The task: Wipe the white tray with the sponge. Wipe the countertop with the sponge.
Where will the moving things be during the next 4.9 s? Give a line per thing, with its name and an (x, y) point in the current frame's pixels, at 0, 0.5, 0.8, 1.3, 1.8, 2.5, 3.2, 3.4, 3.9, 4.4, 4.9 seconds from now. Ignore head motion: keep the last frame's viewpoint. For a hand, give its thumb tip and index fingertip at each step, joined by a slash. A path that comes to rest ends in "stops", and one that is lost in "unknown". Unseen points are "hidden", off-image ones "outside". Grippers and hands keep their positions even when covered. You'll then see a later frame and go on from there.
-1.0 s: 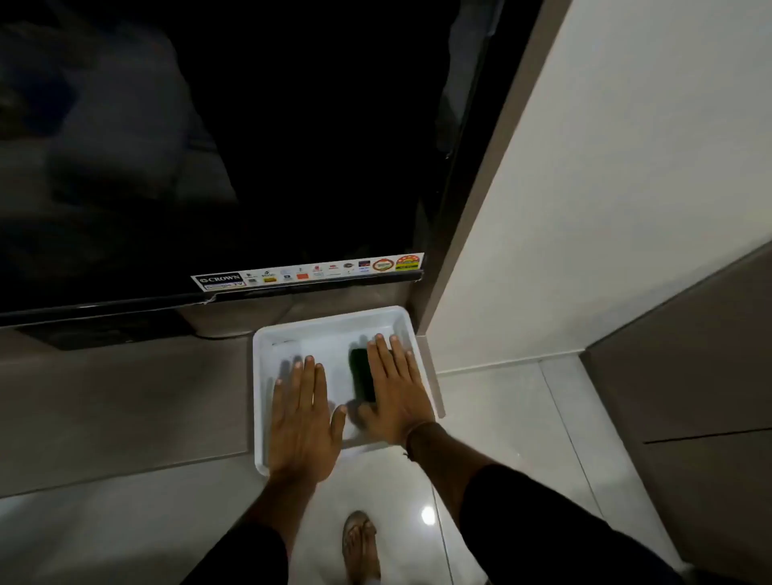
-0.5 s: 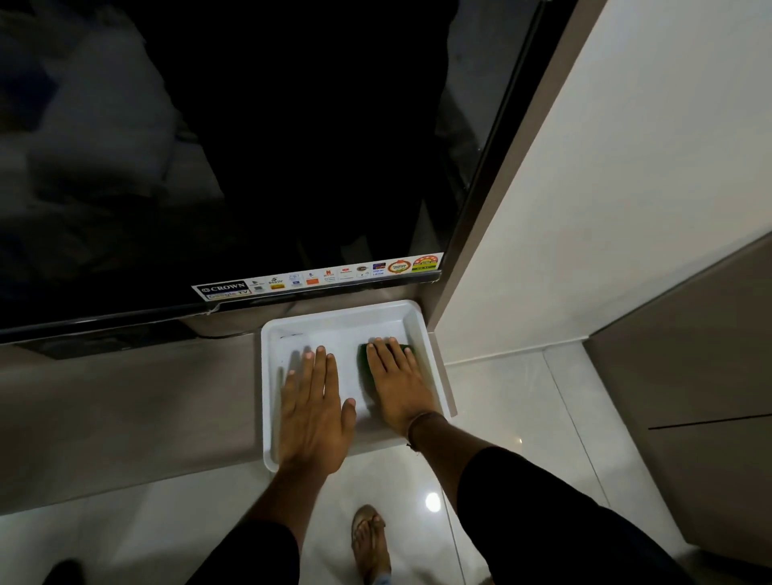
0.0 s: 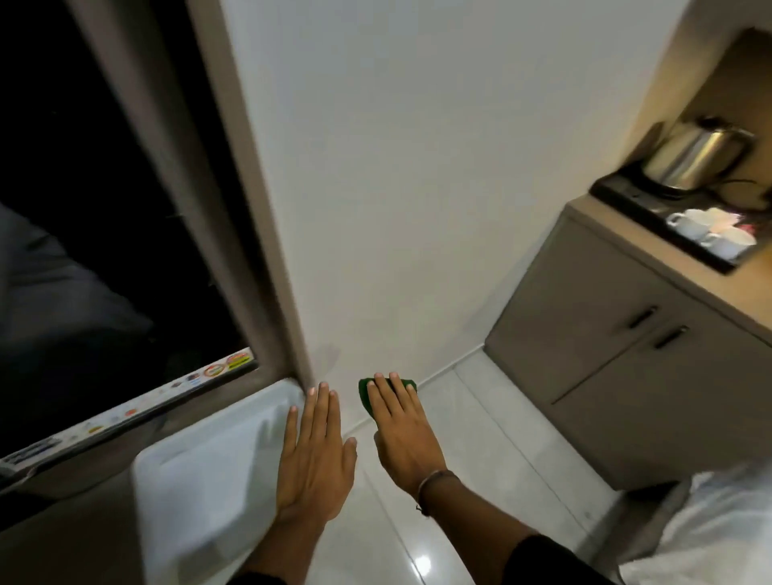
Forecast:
green sponge: (376, 393) (630, 362) (771, 350) outside outside outside outside outside outside outside outside
left hand: (352, 438)/(329, 402) (605, 374)/(586, 333) (724, 339)/(708, 306) outside outside stops
right hand: (385, 423)/(375, 378) (648, 387)/(657, 346) (770, 371)/outside outside outside outside outside outside outside outside outside

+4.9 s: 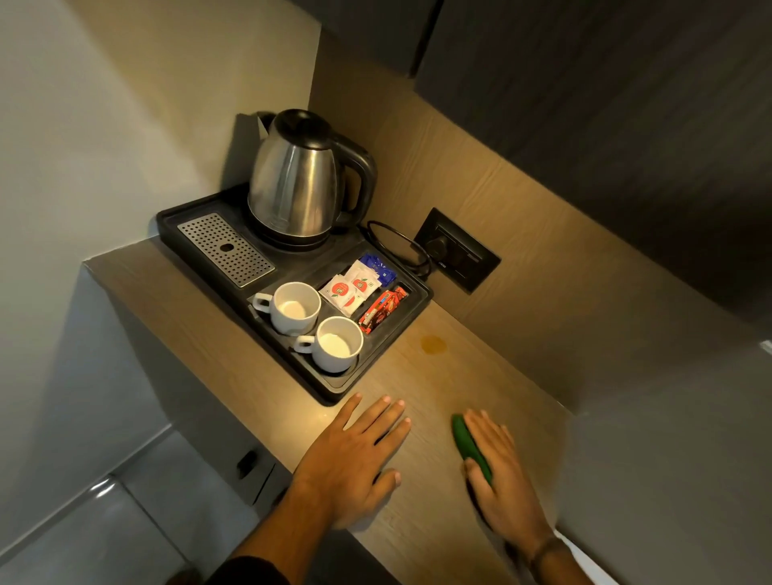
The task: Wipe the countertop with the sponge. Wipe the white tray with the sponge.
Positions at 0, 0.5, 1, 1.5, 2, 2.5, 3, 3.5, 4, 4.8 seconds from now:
green sponge: (470, 445) (461, 395) (464, 363) (449, 349) (482, 389) (496, 465) (479, 520) (412, 519) outside hidden
left hand: (402, 468)/(409, 414) (403, 468)/(411, 414) (403, 467)/(411, 415) (403, 468)/(411, 415) (404, 469)/(411, 415) (399, 476)/(408, 421) (397, 471)/(404, 419) (333, 538)/(340, 459) outside unknown
right hand: (471, 450)/(469, 406) (460, 408)/(459, 369) (458, 369)/(460, 337) (447, 360)/(449, 329) (475, 403)/(478, 365) (492, 480)/(507, 443) (474, 527)/(495, 484) (405, 539)/(432, 491) outside unknown

